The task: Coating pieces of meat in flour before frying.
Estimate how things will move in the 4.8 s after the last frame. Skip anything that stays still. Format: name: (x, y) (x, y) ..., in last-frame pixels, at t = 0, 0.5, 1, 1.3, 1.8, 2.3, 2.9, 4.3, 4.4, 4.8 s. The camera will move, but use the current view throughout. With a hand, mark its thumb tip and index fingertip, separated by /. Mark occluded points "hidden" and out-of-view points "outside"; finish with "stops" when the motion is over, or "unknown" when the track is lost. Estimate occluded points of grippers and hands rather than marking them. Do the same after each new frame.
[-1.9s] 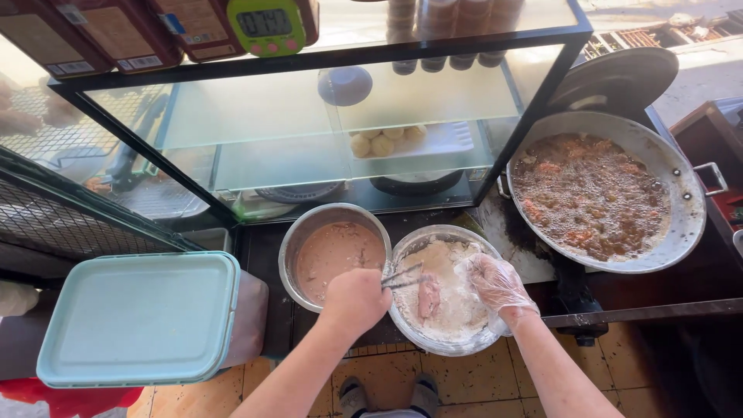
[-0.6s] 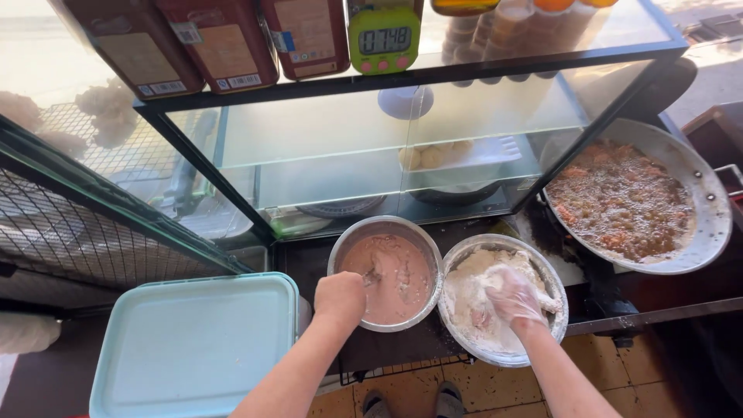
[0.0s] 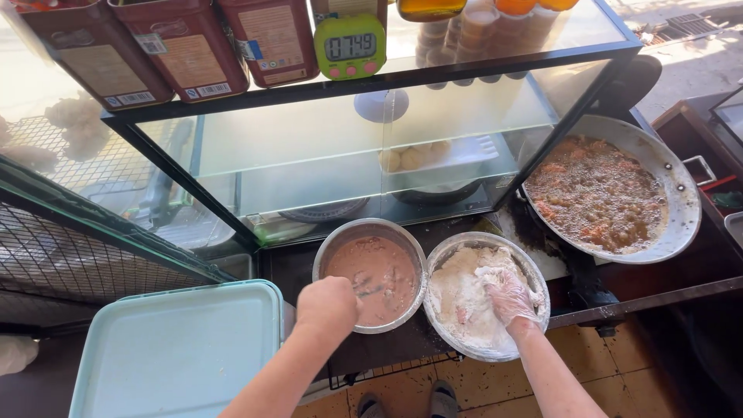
metal tongs: (365, 290) (373, 275) (370, 299) (373, 298) (363, 285) (345, 276) stops
piece of battered meat: hidden hidden (386, 291) (386, 291) (388, 277) (371, 261) stops
left hand: (345, 302)/(339, 310) (355, 288)/(351, 290) (346, 310)/(344, 314) (351, 312)/(345, 317) (338, 296)/(334, 302) (316, 297)/(311, 301) (317, 294)/(309, 301) stops
right hand: (484, 283)/(493, 280) (483, 284)/(490, 282) (475, 282)/(479, 279) (480, 285)/(486, 273) (456, 289)/(451, 285) (447, 293)/(447, 296) (490, 293)/(499, 286) (465, 303)/(459, 288) (465, 266)/(463, 271) (481, 298)/(458, 291)

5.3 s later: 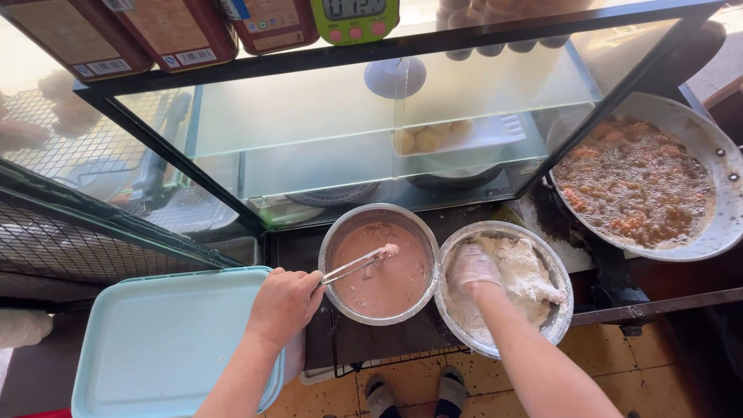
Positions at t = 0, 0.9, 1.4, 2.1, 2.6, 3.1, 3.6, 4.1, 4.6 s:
piece of battered meat: hidden hidden hidden (487, 261) (524, 285) hidden hidden hidden hidden
piece of battered meat: (387, 252) (386, 250) (385, 250) (384, 249) (387, 247) (386, 247) (390, 244) (395, 236) (389, 245)
left hand: (321, 284)/(313, 288) (319, 286)/(309, 291) (319, 286)/(308, 291) (318, 286)/(307, 290) (319, 285)/(307, 290) (315, 282)/(308, 286) (306, 283)/(299, 286) (312, 290)/(306, 291) (323, 305)/(314, 312)
right hand: (455, 277)/(464, 258) (470, 282)/(478, 282) (450, 301)/(459, 291) (482, 271)/(489, 261) (522, 304)/(529, 278) (504, 299)/(502, 299) (459, 295)/(464, 303) (486, 260)/(476, 268) (492, 275)/(483, 265)

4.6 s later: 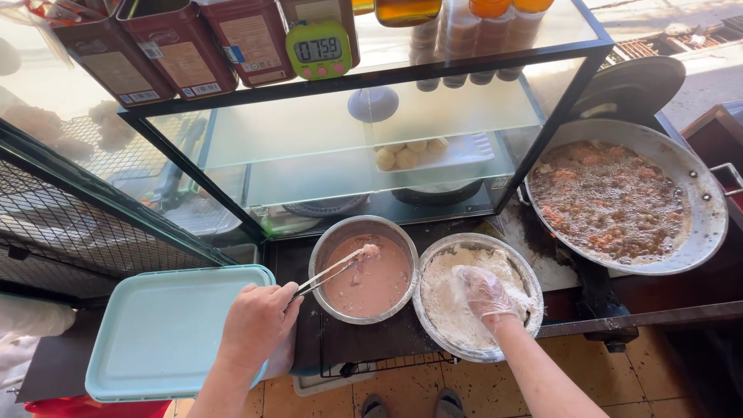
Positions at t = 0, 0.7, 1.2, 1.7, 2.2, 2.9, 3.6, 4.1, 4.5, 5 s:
metal tongs: (330, 274) (331, 278) (371, 271) (438, 287) (336, 279) (340, 280) (345, 256) (336, 260) stops
piece of battered meat: (368, 253) (358, 265) (402, 258) (446, 313) (446, 313) (446, 313) hidden hidden hidden hidden
left hand: (297, 297)/(288, 302) (303, 298)/(294, 306) (338, 289)/(327, 298) (413, 292)/(408, 297) (319, 292)/(305, 304) (323, 291)/(311, 297) (324, 263)/(320, 263) (316, 262)/(308, 266) (312, 267)/(305, 274) (312, 280)/(301, 288)
right hand: (466, 285)/(460, 276) (460, 285)/(452, 281) (496, 274)/(484, 267) (479, 274)/(471, 265) (441, 278)/(441, 278) (458, 294)/(462, 286) (453, 303)/(456, 295) (453, 303)/(457, 295) (460, 301)/(460, 288) (461, 294)/(457, 282)

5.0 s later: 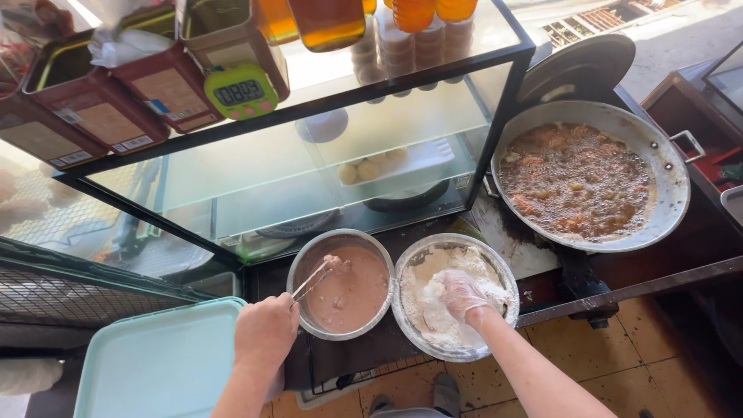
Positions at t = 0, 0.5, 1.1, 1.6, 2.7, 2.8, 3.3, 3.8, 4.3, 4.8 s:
metal tongs: (311, 281) (316, 291) (322, 302) (319, 306) (318, 290) (316, 289) (314, 289) (307, 291) stops
piece of battered meat: (334, 264) (343, 267) (348, 274) (346, 278) (346, 264) (345, 263) (343, 264) (336, 264) stops
left hand: (291, 306)/(281, 316) (298, 320)/(289, 331) (304, 334)/(296, 346) (302, 337)/(295, 351) (298, 320)/(289, 332) (296, 317)/(287, 331) (294, 318)/(284, 329) (289, 318)/(279, 329) stops
right hand: (447, 295)/(442, 283) (444, 298)/(436, 299) (419, 292)/(420, 278) (439, 303)/(431, 301) (441, 301)/(433, 289) (442, 293)/(428, 270) (432, 316)/(434, 312) (438, 281)/(432, 268) (439, 291)/(434, 291) (447, 287)/(450, 268)

